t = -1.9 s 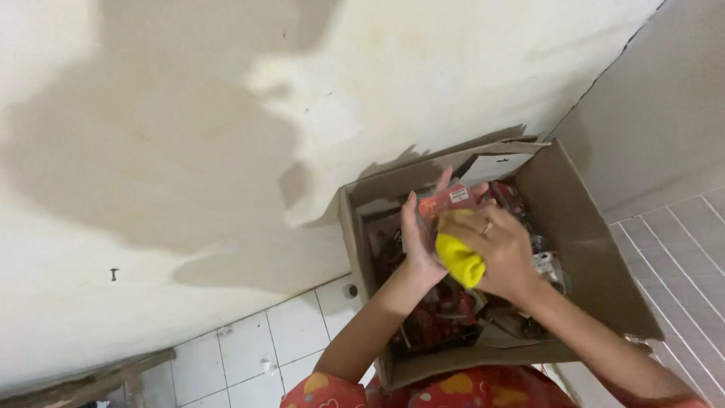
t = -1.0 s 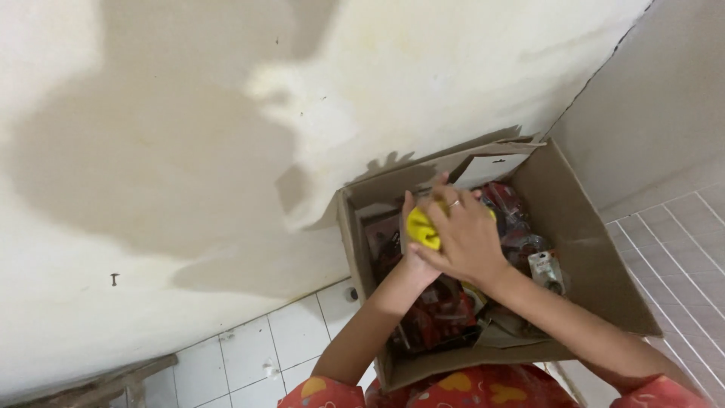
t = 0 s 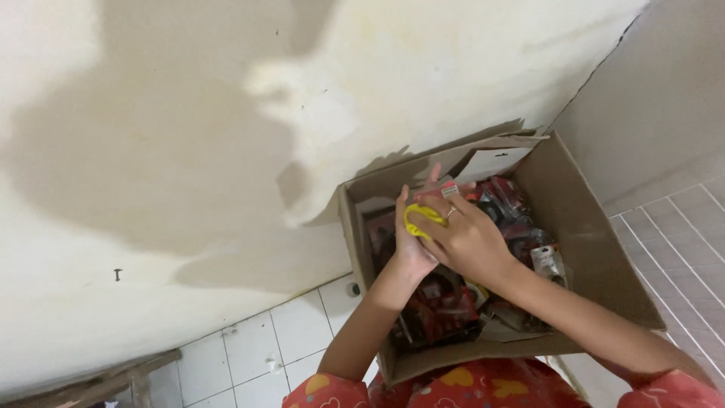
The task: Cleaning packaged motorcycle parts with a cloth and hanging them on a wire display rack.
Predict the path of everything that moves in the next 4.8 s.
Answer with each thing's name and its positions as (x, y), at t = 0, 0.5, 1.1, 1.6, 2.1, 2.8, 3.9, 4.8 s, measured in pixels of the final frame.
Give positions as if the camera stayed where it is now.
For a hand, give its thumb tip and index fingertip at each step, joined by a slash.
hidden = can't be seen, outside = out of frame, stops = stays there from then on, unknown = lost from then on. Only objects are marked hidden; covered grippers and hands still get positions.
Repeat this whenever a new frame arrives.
yellow cloth with black trim: (424, 220) (477, 210) (455, 226) (453, 230) (463, 236) (477, 245) (429, 247) (468, 234)
red blister pack with three red caps: (439, 195) (448, 230) (441, 238) (438, 238) (445, 215) (433, 217) (437, 207) (433, 219)
left hand: (406, 186)/(438, 163) (415, 182)/(451, 177) (416, 186)/(451, 172) (412, 187)/(440, 196) (415, 187)/(446, 178) (394, 185)/(428, 165) (407, 186)/(444, 170) (387, 182)/(420, 163)
right hand: (419, 225)/(410, 218) (462, 209)/(455, 194) (441, 226)/(432, 214) (439, 221)/(432, 211) (429, 259)/(423, 252) (468, 223)/(469, 213) (413, 242)/(415, 232) (453, 212)/(463, 195)

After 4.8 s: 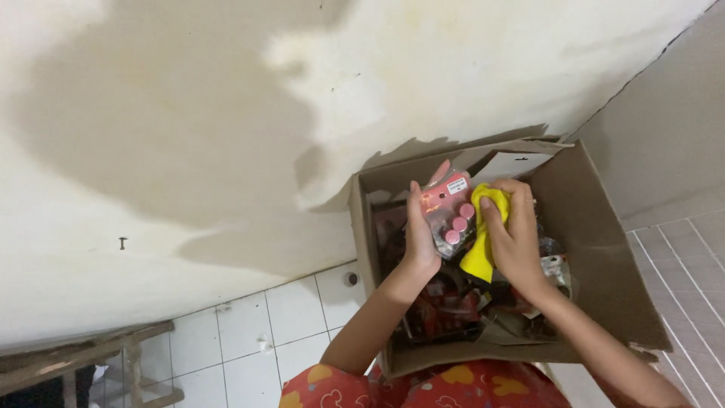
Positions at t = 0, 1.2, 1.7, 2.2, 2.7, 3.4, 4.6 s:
yellow cloth with black trim: (484, 231) (453, 249) (439, 235) (459, 230) (462, 235) (463, 247) (460, 249)
red blister pack with three red caps: (449, 213) (434, 203) (447, 189) (437, 218) (439, 210) (435, 221) (436, 223)
left hand: (406, 173)/(439, 155) (392, 189)/(437, 160) (410, 184)/(456, 158) (419, 175)/(470, 170) (418, 180)/(465, 169) (413, 185)/(465, 170) (423, 185)/(472, 176)
right hand: (470, 208)/(481, 191) (431, 237)/(429, 220) (425, 217)/(424, 202) (448, 204)/(448, 194) (444, 231)/(441, 217) (451, 221)/(445, 207) (446, 222)/(445, 208)

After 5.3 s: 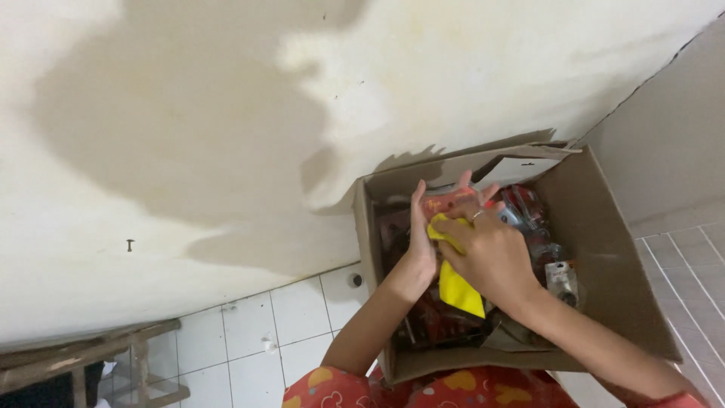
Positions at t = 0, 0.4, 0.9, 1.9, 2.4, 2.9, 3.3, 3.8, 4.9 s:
yellow cloth with black trim: (455, 265) (464, 269) (485, 270) (442, 265) (465, 266) (488, 267) stops
red blister pack with three red caps: (445, 210) (440, 217) (450, 222) (438, 218) outside outside hidden hidden hidden
left hand: (420, 184)/(471, 169) (401, 184)/(452, 169) (419, 182)/(461, 168) (419, 182)/(452, 172) unknown
right hand: (440, 243)/(438, 228) (456, 243)/(450, 232) (480, 242)/(479, 229) (487, 276)/(487, 261) unknown

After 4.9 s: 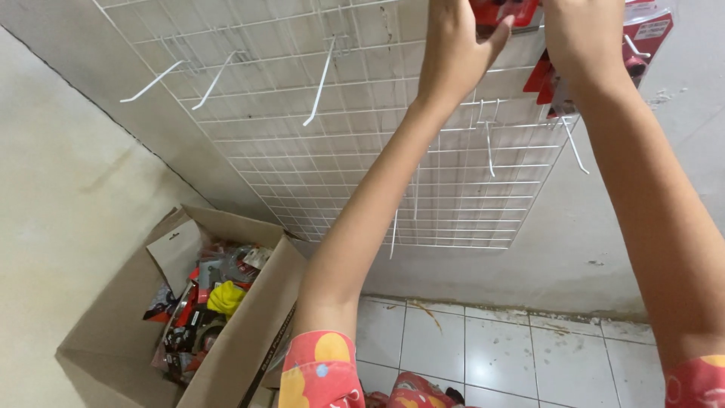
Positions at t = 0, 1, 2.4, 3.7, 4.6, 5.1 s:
yellow cloth with black trim: (227, 298) (227, 298) (190, 256) (183, 194) (133, 285) (177, 243)
left hand: (512, 22)/outside (144, 240)/(148, 229) (175, 308)/(173, 313) (57, 322)/(81, 278) (72, 303)/(101, 280) (41, 312)/(60, 291)
right hand: outside (414, 276)/(384, 282) (159, 236)/(165, 236) (156, 182)/(148, 177) (100, 322)/(49, 303) (155, 241)/(129, 238)

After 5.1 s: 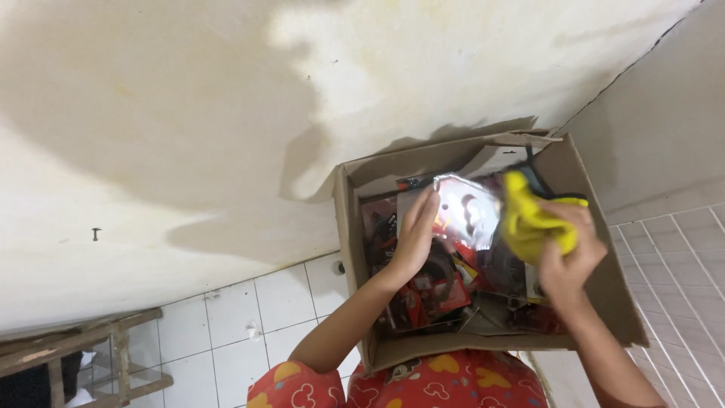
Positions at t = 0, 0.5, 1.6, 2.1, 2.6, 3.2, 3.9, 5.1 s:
yellow cloth with black trim: (535, 221) (512, 263) (475, 242) (472, 251) (474, 240) (477, 237) (483, 219) (464, 227)
red blister pack with three black rings: (466, 212) (466, 236) (435, 214) (448, 221) (437, 211) (441, 219) (443, 212) (443, 213)
left hand: (436, 200)/(448, 183) (444, 206)/(460, 202) (412, 200)/(431, 168) (422, 193)/(451, 174) (412, 189)/(438, 166) (415, 189)/(443, 170) (405, 180)/(445, 165) (408, 181)/(451, 166)
right hand: (552, 230)/(543, 207) (497, 236)/(491, 229) (471, 273)/(469, 226) (462, 277)/(486, 222) (472, 268)/(480, 214) (470, 265)/(471, 220) (476, 247)/(483, 209) (462, 252)/(457, 214)

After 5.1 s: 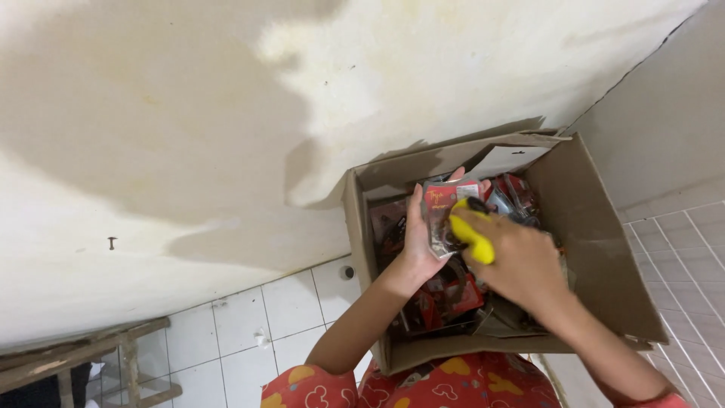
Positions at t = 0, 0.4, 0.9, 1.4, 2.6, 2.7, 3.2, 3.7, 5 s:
yellow cloth with black trim: (471, 230) (478, 227) (461, 237) (487, 222) (474, 258) (491, 238) (450, 223) (480, 205) (485, 256)
left hand: (414, 184)/(457, 168) (416, 186)/(459, 169) (415, 184)/(455, 167) (422, 186)/(461, 168) (420, 182)/(450, 160) (406, 183)/(445, 160) (421, 183)/(464, 171) (430, 185)/(464, 195) (423, 187)/(446, 174)
right hand: (470, 255)/(464, 217) (476, 249)/(470, 213) (463, 260)/(450, 224) (482, 246)/(481, 202) (471, 279)/(461, 236) (486, 262)/(480, 215) (454, 240)/(440, 232) (483, 200)/(480, 197) (485, 216)/(498, 196)

